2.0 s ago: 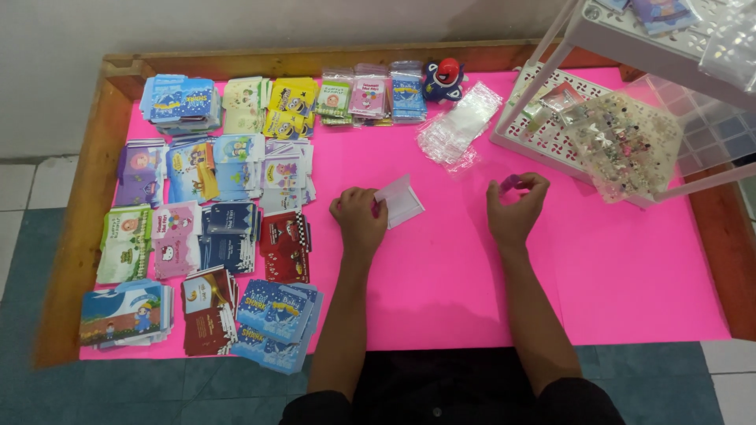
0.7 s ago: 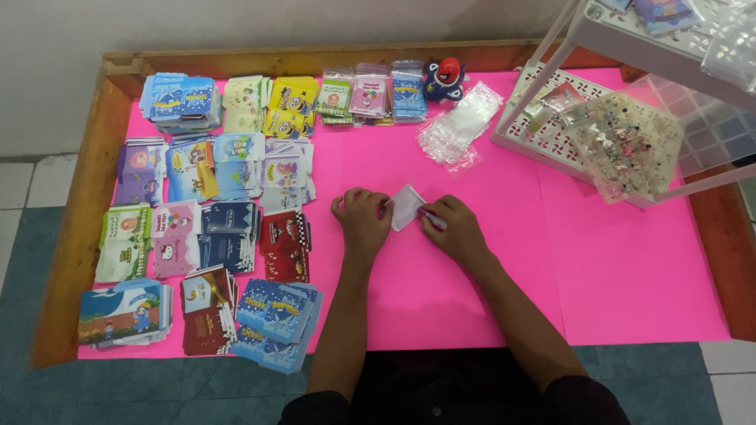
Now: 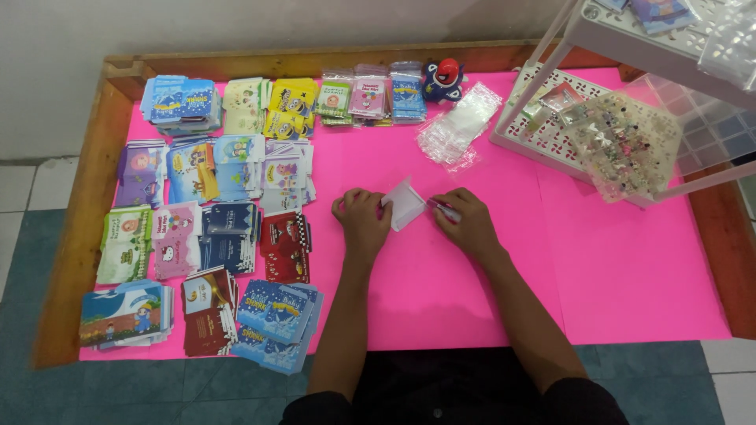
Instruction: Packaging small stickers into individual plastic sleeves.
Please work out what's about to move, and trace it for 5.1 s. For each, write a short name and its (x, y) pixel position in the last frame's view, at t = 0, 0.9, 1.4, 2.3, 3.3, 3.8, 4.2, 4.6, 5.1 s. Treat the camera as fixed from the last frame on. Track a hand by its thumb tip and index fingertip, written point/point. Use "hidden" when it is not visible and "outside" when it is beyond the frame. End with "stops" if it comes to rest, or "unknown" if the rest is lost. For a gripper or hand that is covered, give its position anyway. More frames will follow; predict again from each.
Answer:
pink Hello Kitty paper envelope: (403, 205) (401, 204) (401, 203) (409, 205) (407, 209) (402, 209) (409, 209) (400, 191) (408, 201)
small purple glue applicator: (446, 210) (442, 208) (422, 228) (536, 180) stops
left hand: (389, 204)/(386, 200) (390, 203)/(386, 200) (390, 204)/(386, 200) (415, 220)/(412, 212) (411, 216)/(411, 206) (399, 223)/(398, 218) (406, 216)/(403, 212) (408, 204)/(411, 212) (406, 210)/(406, 217)
right hand: (435, 211)/(433, 200) (431, 210)/(430, 198) (412, 235)/(408, 222) (525, 185)/(535, 174) (417, 212)/(408, 194) (419, 219)/(413, 194) (422, 216)/(418, 197) (407, 216)/(410, 207) (420, 208)/(420, 207)

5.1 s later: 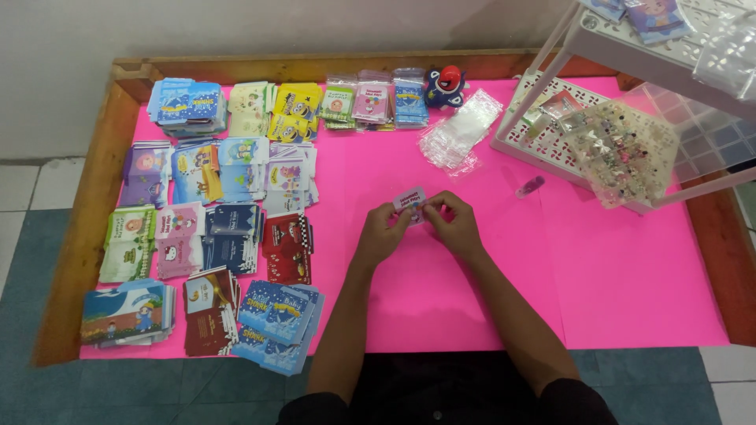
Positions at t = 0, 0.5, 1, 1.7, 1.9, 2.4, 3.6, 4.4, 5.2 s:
pink Hello Kitty paper envelope: (411, 205) (405, 196) (405, 197) (414, 204) (417, 206) (419, 213) (441, 192) (425, 199) (413, 233)
clear plastic sleeve: hidden hidden hidden (443, 183) (422, 188) (405, 186) (430, 206) (420, 208) (414, 226)
left hand: (409, 214)/(409, 222) (403, 206)/(403, 214) (402, 206)/(402, 214) (410, 214)/(410, 212) (415, 213)/(415, 208) (399, 200)/(412, 193) (424, 220)/(423, 213) (414, 215)/(415, 210) (416, 213)/(419, 209)
right hand: (423, 212)/(423, 212) (455, 154)/(458, 138) (457, 141)/(461, 139) (464, 185)/(451, 183) (426, 206)/(431, 194) (425, 214)/(429, 214) (448, 193)/(451, 192) (429, 202)/(434, 203) (422, 219)/(423, 210)

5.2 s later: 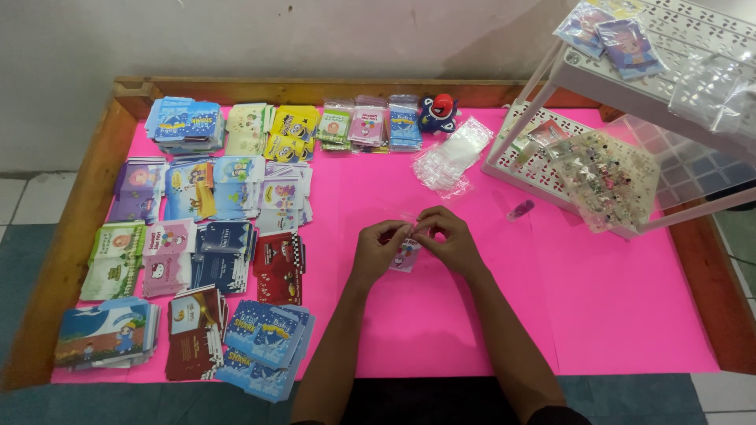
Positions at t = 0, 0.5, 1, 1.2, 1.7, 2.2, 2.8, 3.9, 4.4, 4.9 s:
pink Hello Kitty paper envelope: (405, 251) (406, 223) (402, 218) (407, 193) (364, 126) stops
clear plastic sleeve: (406, 244) (407, 215) (402, 212) (407, 188) (365, 121) stops
blue printed paper envelope: (259, 345) (259, 345) (259, 345) (259, 345) (259, 345) (259, 345) (259, 345) (257, 342) (254, 341) (277, 277)
left hand: (408, 231)/(411, 228) (395, 222)/(397, 220) (392, 220)/(392, 216) (383, 217)/(386, 213) (388, 221)/(391, 220) (391, 223)/(395, 220) (393, 229)/(396, 228) (299, 354)/(255, 338) (282, 353)/(263, 342) (266, 283)/(276, 303)
right hand: (414, 237)/(414, 229) (419, 229)/(440, 193) (410, 229)/(414, 222) (420, 206)/(420, 197) (372, 137)/(374, 129) (391, 152)/(380, 137) (408, 232)/(398, 224) (405, 236)/(398, 226) stops

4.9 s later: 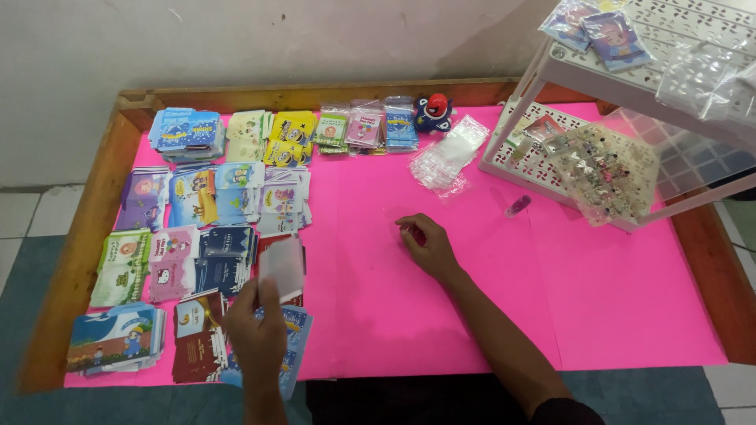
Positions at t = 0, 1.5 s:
blue printed paper envelope: (279, 276) (388, 222)
left hand: (269, 282)/(279, 301) (397, 250)/(396, 243)
right hand: (403, 234)/(398, 224) (400, 253)/(399, 240)

